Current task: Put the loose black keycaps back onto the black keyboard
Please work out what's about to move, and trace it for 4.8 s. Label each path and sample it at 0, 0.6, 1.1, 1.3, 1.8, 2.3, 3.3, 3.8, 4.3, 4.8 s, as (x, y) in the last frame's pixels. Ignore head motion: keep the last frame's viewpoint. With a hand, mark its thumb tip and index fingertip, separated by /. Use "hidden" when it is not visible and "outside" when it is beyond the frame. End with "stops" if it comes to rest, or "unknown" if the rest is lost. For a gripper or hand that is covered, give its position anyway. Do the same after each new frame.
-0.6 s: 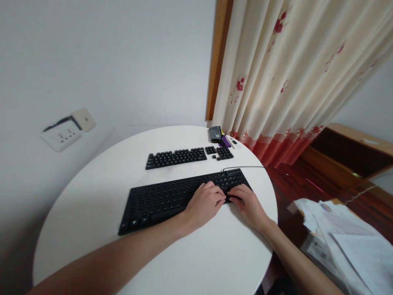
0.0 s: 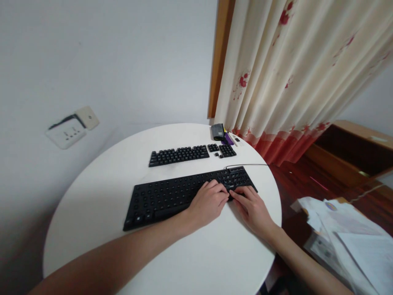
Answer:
small black keycap: (221, 157) (221, 157) (221, 157) (221, 157) (221, 157) (222, 156) (237, 184) (235, 192) stops
small black keycap: (216, 154) (216, 154) (216, 154) (216, 154) (216, 154) (217, 154) (229, 185) stops
left hand: (228, 198)/(229, 201) (227, 199)/(229, 201) (222, 199)/(228, 199) (223, 198)/(230, 197) (217, 153)/(217, 151) (217, 154)/(218, 155) (231, 187)/(232, 189) (232, 190)/(231, 192) (231, 193)/(233, 192) (223, 190)/(233, 187)
right hand: (237, 201)/(228, 192) (238, 202)/(228, 193) (241, 202)/(229, 195) (242, 200)/(230, 194) (228, 156)/(225, 155) (221, 158)/(219, 159) (240, 186)/(238, 184) (238, 194)/(236, 193) (240, 196)/(237, 197) (250, 190)/(242, 184)

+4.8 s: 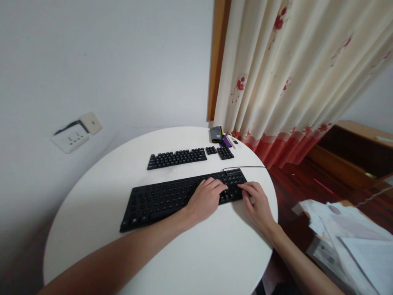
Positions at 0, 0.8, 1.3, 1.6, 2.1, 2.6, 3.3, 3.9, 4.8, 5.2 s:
wide black keycap: hidden hidden (226, 156) (226, 158) (229, 160) (238, 188) (242, 193) stops
small black keycap: hidden hidden (232, 156) (231, 157) (232, 159) (249, 180) (248, 191) (247, 193) stops
left hand: (219, 192)/(229, 190) (221, 189)/(229, 187) (225, 159)/(225, 155) (225, 159)/(225, 157) (228, 161)/(229, 161) (241, 190)/(242, 191) (244, 193)/(243, 196) (245, 198)/(243, 197) (211, 176)/(212, 181) (185, 180)/(188, 184)
right hand: (245, 192)/(238, 186) (246, 192)/(238, 188) (236, 157)/(231, 155) (233, 158)/(228, 156) (234, 160)/(232, 160) (252, 180)/(249, 179) (251, 190)/(247, 190) (252, 194)/(245, 190) (234, 156)/(233, 155) (238, 157)/(236, 155)

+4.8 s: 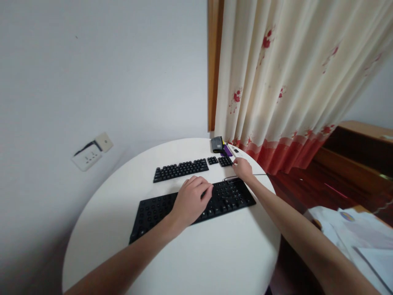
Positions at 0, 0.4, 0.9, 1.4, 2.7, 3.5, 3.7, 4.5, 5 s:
black keyboard: (195, 206) (195, 206) (195, 206) (195, 206) (195, 206) (215, 201) (220, 199) (217, 199) (217, 199)
long black keycap: (234, 163) (235, 164) (252, 193) (250, 198) (251, 200) (259, 197) stops
left hand: (211, 187)/(213, 192) (187, 191)/(190, 195) (182, 190)/(184, 193) (177, 188)/(181, 191) (140, 193)/(144, 190) (149, 229)/(151, 218) (157, 227)/(158, 210) (152, 179)/(155, 177) (156, 186)/(158, 181)
right hand: (235, 165)/(234, 164) (238, 166)/(237, 164) (256, 197)/(254, 191) (253, 200)/(250, 195) (260, 210)/(252, 195) (256, 206)/(257, 194) (259, 201)/(261, 192) (259, 201)/(262, 189) (188, 187)/(184, 182)

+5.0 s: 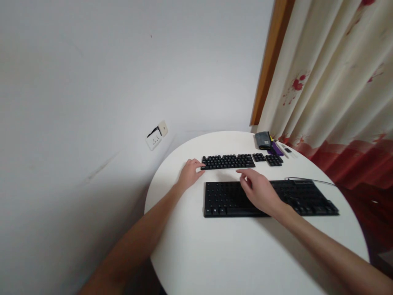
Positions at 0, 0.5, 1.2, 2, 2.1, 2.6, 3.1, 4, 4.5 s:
wide black keycap: (204, 168) (204, 169) (204, 172) (208, 176) (208, 182) (211, 201) (211, 203) stops
small black keycap: (209, 168) (210, 168) (210, 173) (229, 187) (229, 187) (226, 191) (223, 195) (220, 204) (219, 205)
left hand: (204, 170)/(206, 166) (204, 171)/(206, 167) (203, 173)/(205, 172) (207, 180)/(209, 175) (209, 187)/(212, 182) (211, 207)/(218, 202) (213, 209)/(219, 203) (213, 205)/(213, 204) (213, 205)/(207, 200)
right hand: (242, 178)/(236, 172) (214, 172)/(211, 167) (212, 175)/(210, 175) (231, 190)/(229, 187) (231, 190)/(229, 187) (228, 194)/(226, 192) (226, 198)/(224, 196) (222, 206)/(219, 210) (223, 207)/(221, 211)

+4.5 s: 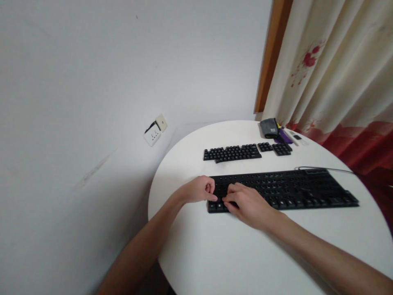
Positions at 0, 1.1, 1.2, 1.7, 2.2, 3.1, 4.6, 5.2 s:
small black keycap: hidden hidden hidden (218, 161) (218, 160) (220, 164) (233, 186) (232, 197)
left hand: (217, 200)/(210, 195) (213, 171)/(212, 173) (212, 170)/(211, 172) (214, 153)/(216, 153) (220, 162)/(222, 157) (217, 164)/(218, 164) (233, 192)/(235, 186) (234, 203)/(233, 197)
right hand: (228, 203)/(226, 207) (222, 207)/(217, 203) (222, 208)/(217, 205) (223, 205)/(218, 203) (225, 200)/(221, 203) (229, 195)/(224, 197) (238, 185)/(240, 187) (241, 187)/(239, 188)

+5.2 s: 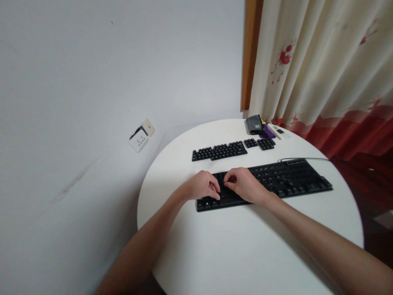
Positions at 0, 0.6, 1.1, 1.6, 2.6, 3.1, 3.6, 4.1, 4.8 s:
small black keycap: (224, 184) (223, 192) (222, 194) (223, 194) (223, 194) (223, 194) (223, 194) hidden hidden
small black keycap: hidden hidden hidden hidden hidden hidden (215, 158) (216, 158) (223, 167)
left hand: (220, 201)/(220, 195) (221, 201)/(221, 196) (219, 195)/(219, 194) (219, 196)/(217, 194) (222, 185)/(219, 187) (222, 193)/(215, 191) (218, 173)/(217, 175) (222, 169)/(220, 157) (226, 178)/(227, 167)
right hand: (227, 184)/(225, 185) (226, 192)/(223, 195) (225, 195)/(222, 198) (234, 193)/(224, 199) (236, 178)/(228, 182) (237, 178)/(230, 181) (236, 180)/(230, 182) (235, 180)/(230, 184) (237, 171)/(231, 172)

